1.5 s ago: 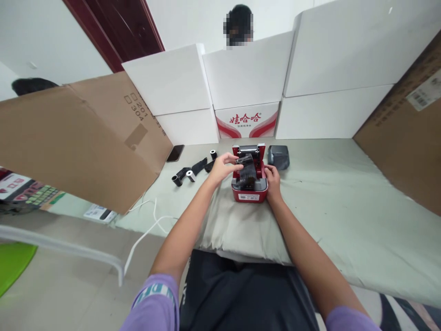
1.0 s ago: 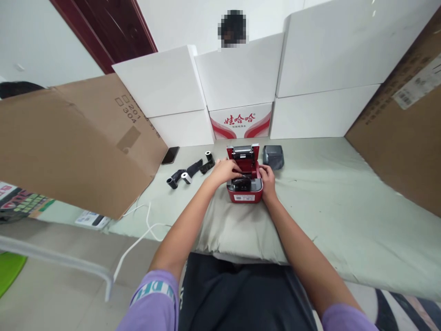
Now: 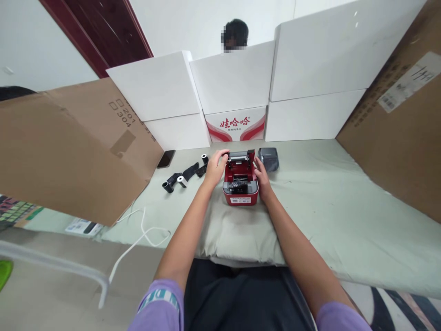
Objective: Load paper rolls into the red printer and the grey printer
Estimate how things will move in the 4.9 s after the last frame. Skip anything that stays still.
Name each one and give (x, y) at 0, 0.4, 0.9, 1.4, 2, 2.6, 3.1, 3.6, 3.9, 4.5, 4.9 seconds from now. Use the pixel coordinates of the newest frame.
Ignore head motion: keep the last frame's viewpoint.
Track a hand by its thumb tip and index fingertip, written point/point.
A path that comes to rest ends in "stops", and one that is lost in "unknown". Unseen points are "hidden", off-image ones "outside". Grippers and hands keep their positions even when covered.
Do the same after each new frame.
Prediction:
red printer: (240, 185) (241, 183) (241, 183) (240, 182) (307, 159) (301, 163) stops
small grey printer: (269, 159) (269, 159) (269, 159) (269, 159) (269, 159) (269, 159) (264, 161) (238, 186) stops
left hand: (228, 155)/(231, 152) (230, 175)/(227, 180) (230, 177)/(225, 161) (237, 203)/(225, 174) (303, 180)/(285, 144) (288, 182)/(278, 156) (225, 173)/(228, 168) (230, 171)/(235, 170) (229, 175)/(233, 179) (229, 182)/(234, 175) (230, 182)/(234, 175)
right hand: (255, 168)/(254, 156) (256, 169)/(251, 159) (252, 175)/(251, 159) (240, 195)/(245, 173) (305, 173)/(320, 149) (312, 165)/(335, 144) (257, 155)/(266, 149) (230, 179)/(240, 172) (225, 181)/(240, 175) (251, 168)/(249, 166) (254, 168)/(251, 169)

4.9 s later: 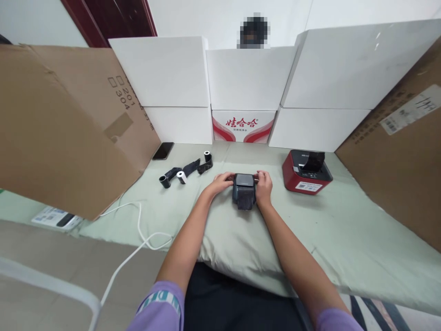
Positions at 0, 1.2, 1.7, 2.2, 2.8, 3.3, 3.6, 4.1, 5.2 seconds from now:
small grey printer: (244, 190) (244, 191) (241, 189) (234, 185) (234, 185) (234, 185) (234, 185) (240, 190) (243, 190)
black paper roll with white end: (207, 157) (207, 157) (207, 157) (207, 157) (207, 157) (210, 152) (254, 156) (246, 177) hidden
white paper roll with black tail: hidden (244, 182) (248, 163) (179, 171) (182, 188) stops
right hand: (261, 172)/(256, 173) (249, 181)/(246, 178) (246, 167)/(249, 162) (180, 177)/(179, 169) (194, 176)/(193, 171) (209, 156)/(209, 150) (250, 163)/(255, 156) (247, 180)/(247, 174) (249, 180)/(252, 174)

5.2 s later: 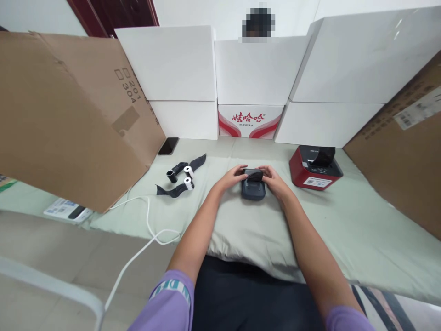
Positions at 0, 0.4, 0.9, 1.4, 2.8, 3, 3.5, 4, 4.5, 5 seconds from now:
red printer: (315, 168) (315, 168) (315, 168) (315, 168) (243, 171) (244, 173) stops
small grey printer: (253, 185) (253, 185) (261, 177) (275, 162) stops
black paper roll with white end: hidden hidden hidden hidden hidden hidden hidden (245, 173) (245, 173) (245, 161)
left hand: (248, 176)/(248, 167) (248, 176)/(247, 165) (246, 169)/(247, 163) (246, 170)/(248, 166) (226, 169)/(230, 161) (230, 171)/(231, 163) (231, 171)/(231, 162) (231, 169)/(231, 162) (238, 164)/(242, 162) (245, 165)/(252, 155)
right hand: (257, 175)/(260, 169) (260, 180)/(260, 175) (253, 183)/(274, 170) (266, 170)/(286, 161) (238, 186)/(259, 163) (241, 186)/(261, 165) (251, 180)/(262, 167) (264, 158)/(257, 156) stops

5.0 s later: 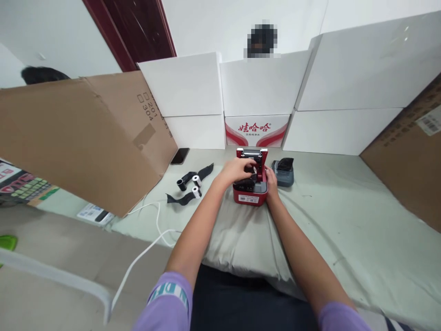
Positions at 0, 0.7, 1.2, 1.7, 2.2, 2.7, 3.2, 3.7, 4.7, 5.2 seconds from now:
black paper roll with white end: (249, 170) (211, 176) stops
thin black paper roll: (181, 185) (181, 185) (178, 169) (215, 166) (248, 170) (253, 174) (252, 178) (253, 177) (248, 180) hidden
left hand: (250, 174)/(256, 165) (217, 171)/(207, 170) (183, 172)/(178, 169) (221, 154)/(222, 162) (245, 173)/(239, 163) (248, 171)/(254, 168) (251, 173)/(255, 174) (243, 171)/(250, 171) (240, 179)/(240, 179) (236, 176)/(239, 166)
right hand: (267, 168)/(262, 165) (266, 169)/(262, 165) (266, 168)/(262, 165) (266, 168)/(262, 166) (266, 168)/(262, 166) (266, 169)/(262, 166) (266, 169)/(261, 166) (264, 170)/(267, 158) (270, 167)/(266, 160) (262, 177)/(263, 165)

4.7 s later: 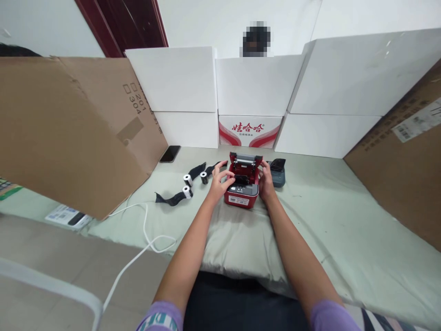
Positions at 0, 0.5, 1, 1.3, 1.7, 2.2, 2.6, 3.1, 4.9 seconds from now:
left hand: (233, 179)/(234, 179) (229, 176)/(233, 166) (229, 177)/(229, 160) (229, 178)/(232, 163) (228, 175)/(233, 171) (230, 176)/(230, 166) (230, 176)/(231, 166) (230, 175)/(231, 166) (226, 176)/(225, 187)
right hand: (263, 167)/(259, 161) (256, 177)/(257, 165) (255, 177)/(257, 163) (255, 177)/(256, 163) (258, 174)/(256, 164) (254, 178)/(257, 162) (254, 178)/(254, 163) (255, 176)/(254, 163) (250, 188)/(253, 175)

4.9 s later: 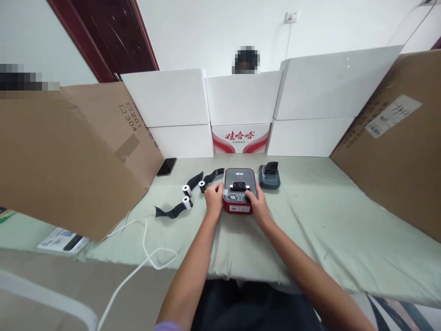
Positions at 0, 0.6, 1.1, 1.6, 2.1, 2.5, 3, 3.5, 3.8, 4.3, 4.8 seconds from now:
red printer: (239, 191) (313, 183) (305, 183) stops
small grey printer: (269, 177) (269, 177) (269, 177) (268, 175) (245, 188) (242, 194) (244, 197) stops
left hand: (224, 183)/(224, 194) (313, 204)/(295, 172) (306, 198)/(289, 175) (243, 193)/(243, 195) (232, 184)/(233, 181) (231, 187)/(237, 183) stops
right hand: (248, 192)/(250, 180) (333, 182)/(328, 175) (324, 180)/(318, 176) (260, 180)/(275, 169) (240, 195)/(258, 176) (234, 202)/(252, 184) (243, 197)/(253, 185) (247, 195)/(253, 191) (247, 194)/(253, 191) (252, 188)/(251, 181) unknown

